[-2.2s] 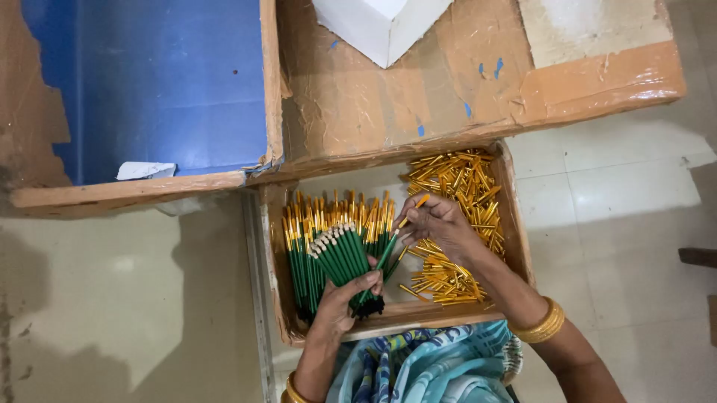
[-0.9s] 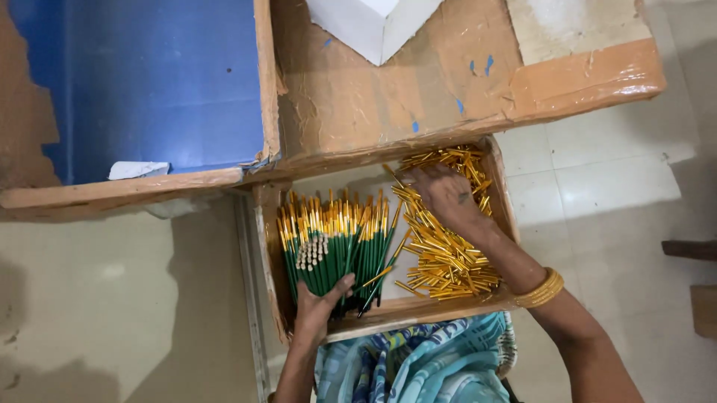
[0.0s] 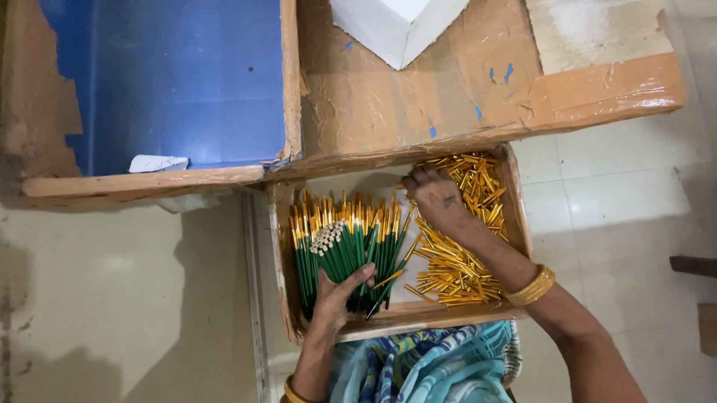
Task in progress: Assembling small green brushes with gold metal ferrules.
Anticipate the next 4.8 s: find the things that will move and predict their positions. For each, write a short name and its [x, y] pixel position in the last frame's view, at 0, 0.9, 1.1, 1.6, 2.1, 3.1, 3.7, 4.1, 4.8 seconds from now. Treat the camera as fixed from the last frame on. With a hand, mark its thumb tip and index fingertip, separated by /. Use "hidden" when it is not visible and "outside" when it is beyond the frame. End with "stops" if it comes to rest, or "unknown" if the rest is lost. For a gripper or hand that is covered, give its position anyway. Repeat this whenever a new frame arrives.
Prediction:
bundle of green brush handles: [336, 254] [372, 270] [345, 274] [343, 261] [352, 260] [347, 262] [358, 282] [332, 268] [360, 273]
left hand: [370, 269]/[364, 261] [386, 280]/[375, 260] [366, 285]/[353, 271] [373, 275]/[368, 263] [383, 270]/[381, 260] [377, 278]/[375, 263] [367, 291]/[359, 267] [363, 279]/[356, 263] [382, 278]/[376, 270]
right hand: [423, 194]/[406, 179] [410, 231]/[410, 236] [407, 205]/[416, 203] [416, 197]/[417, 194] [409, 222]/[406, 228] [410, 214]/[404, 218] [408, 223]/[405, 222] [407, 194]/[407, 178] [401, 232]/[404, 239]

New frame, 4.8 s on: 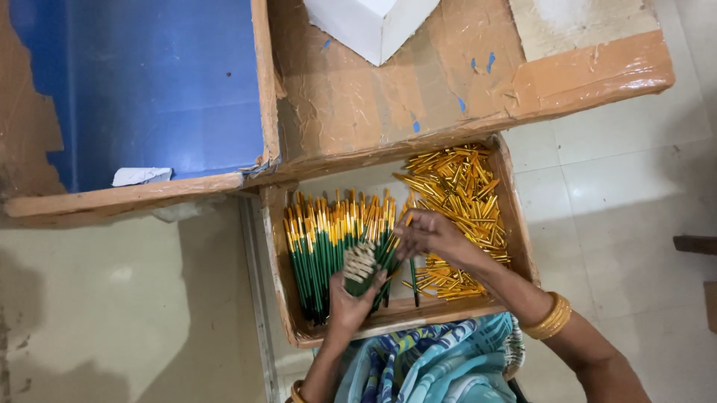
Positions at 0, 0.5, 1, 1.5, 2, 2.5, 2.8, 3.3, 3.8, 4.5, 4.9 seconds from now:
bundle of green brush handles: [360, 272] [338, 267] [346, 263] [360, 268] [330, 276] [344, 257] [340, 258] [345, 255] [350, 262] [326, 277] [341, 257]
green brush with gold ferrule: hidden hidden [392, 236] [398, 250] hidden hidden hidden hidden hidden hidden hidden
left hand: [382, 276]/[376, 268] [362, 278]/[354, 272] [373, 275]/[372, 265] [388, 274]/[383, 267] [355, 286]/[349, 278] [373, 268]/[366, 252] [372, 268]/[366, 255] [371, 264]/[371, 253] [381, 268]/[370, 251] [351, 289]/[348, 283] [366, 269]/[366, 258]
right hand: [399, 229]/[403, 236] [422, 178]/[430, 185] [420, 204]/[410, 205] [410, 226]/[409, 232] [422, 198]/[418, 190] [436, 183]/[420, 165] [395, 190]/[400, 197] [408, 199]/[401, 204] [409, 210]/[408, 215] [406, 185]/[411, 189] [407, 204]/[402, 203]

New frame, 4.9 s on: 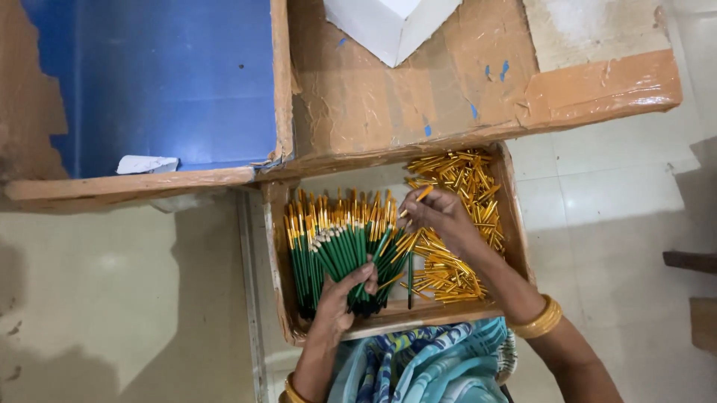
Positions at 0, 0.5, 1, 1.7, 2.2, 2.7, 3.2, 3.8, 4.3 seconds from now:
bundle of green brush handles: [344, 256] [372, 275] [332, 273] [351, 260] [334, 277] [347, 255] [366, 256] [323, 259] [342, 253]
left hand: [369, 269]/[369, 259] [377, 286]/[371, 268] [356, 283]/[350, 277] [381, 272]/[377, 263] [356, 288]/[349, 278] [376, 265]/[376, 256] [388, 258]/[383, 252] [351, 266]/[347, 260] [371, 262]/[370, 252]
right hand: [412, 205]/[407, 205] [400, 231]/[399, 236] [422, 193]/[416, 181] [412, 224]/[409, 228] [423, 194]/[421, 183] [415, 204]/[411, 205] [413, 209]/[407, 212] [417, 180]/[405, 169] [412, 197]/[406, 202]

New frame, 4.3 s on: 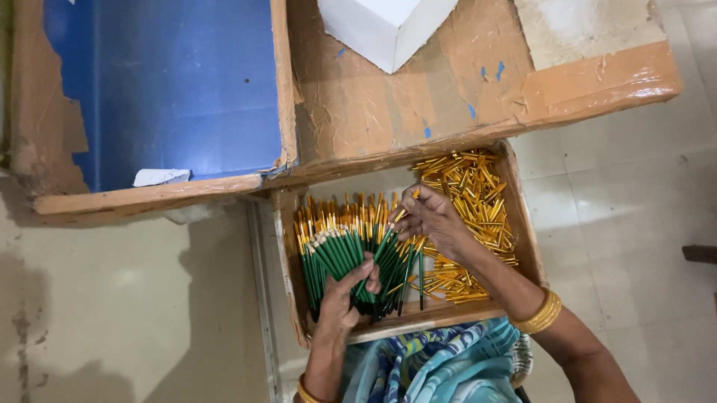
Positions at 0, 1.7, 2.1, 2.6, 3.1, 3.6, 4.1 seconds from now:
bundle of green brush handles: [343, 257] [318, 269] [330, 274] [327, 273] [347, 254] [365, 270] [326, 274]
green brush with gold ferrule: hidden hidden hidden hidden [394, 236] [400, 251] hidden
left hand: [371, 265]/[370, 256] [342, 269]/[338, 268] [355, 284]/[353, 277] [350, 284]/[347, 281] [373, 267]/[372, 257] [385, 275]/[380, 264] [351, 281]/[349, 275]

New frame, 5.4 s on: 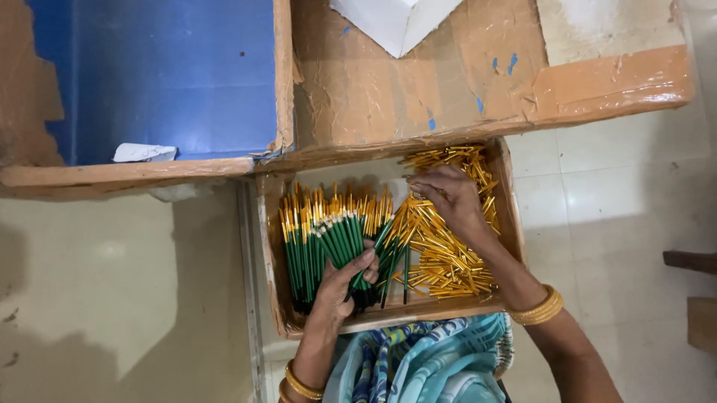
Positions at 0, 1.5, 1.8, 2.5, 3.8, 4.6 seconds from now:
bundle of green brush handles: [344, 243] [330, 257] [339, 254] [326, 257] [357, 252] [336, 256]
left hand: [370, 257]/[369, 246] [358, 264]/[357, 259] [366, 262]/[365, 257] [354, 261]/[354, 254] [376, 267]/[377, 259] [359, 266]/[358, 256]

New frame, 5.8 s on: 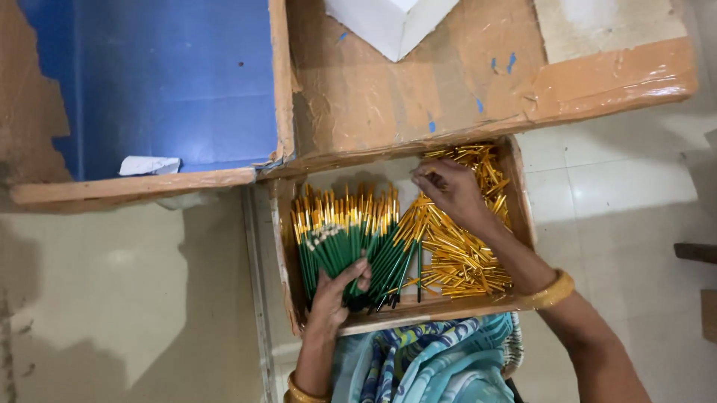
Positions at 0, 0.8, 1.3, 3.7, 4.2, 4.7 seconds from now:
bundle of green brush handles: [337, 253] [367, 266] [335, 268] hidden hidden hidden
left hand: [363, 264]/[362, 255] [385, 269]/[381, 256] [357, 274]/[355, 268] unknown
right hand: [417, 183]/[416, 176] [408, 219]/[406, 223] [424, 187]/[432, 191] [400, 195]/[404, 194] [417, 203]/[421, 194] [415, 212]/[402, 211]

